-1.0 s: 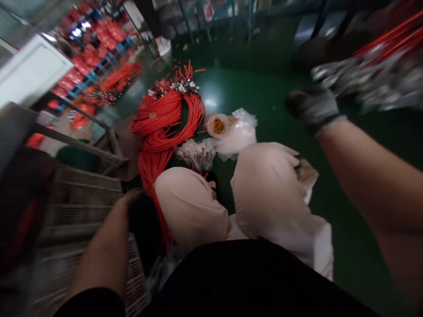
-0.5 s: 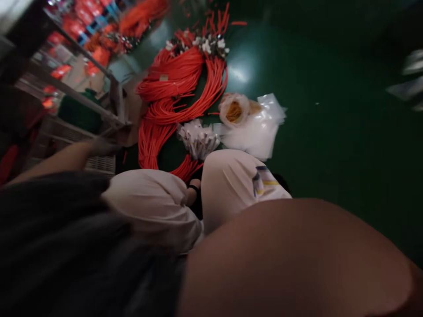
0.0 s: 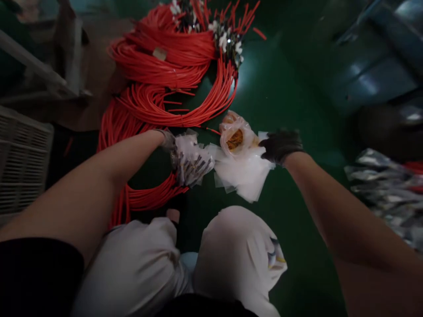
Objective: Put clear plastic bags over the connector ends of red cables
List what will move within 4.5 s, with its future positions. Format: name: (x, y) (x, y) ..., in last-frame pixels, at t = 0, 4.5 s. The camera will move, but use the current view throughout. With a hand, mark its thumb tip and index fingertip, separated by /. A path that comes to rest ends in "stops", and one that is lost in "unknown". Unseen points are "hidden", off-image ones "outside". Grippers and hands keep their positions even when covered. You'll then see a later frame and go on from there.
red cable bundle with white connectors: (122, 141) (175, 172)
right hand: (251, 131)/(250, 143) (189, 149)/(190, 147)

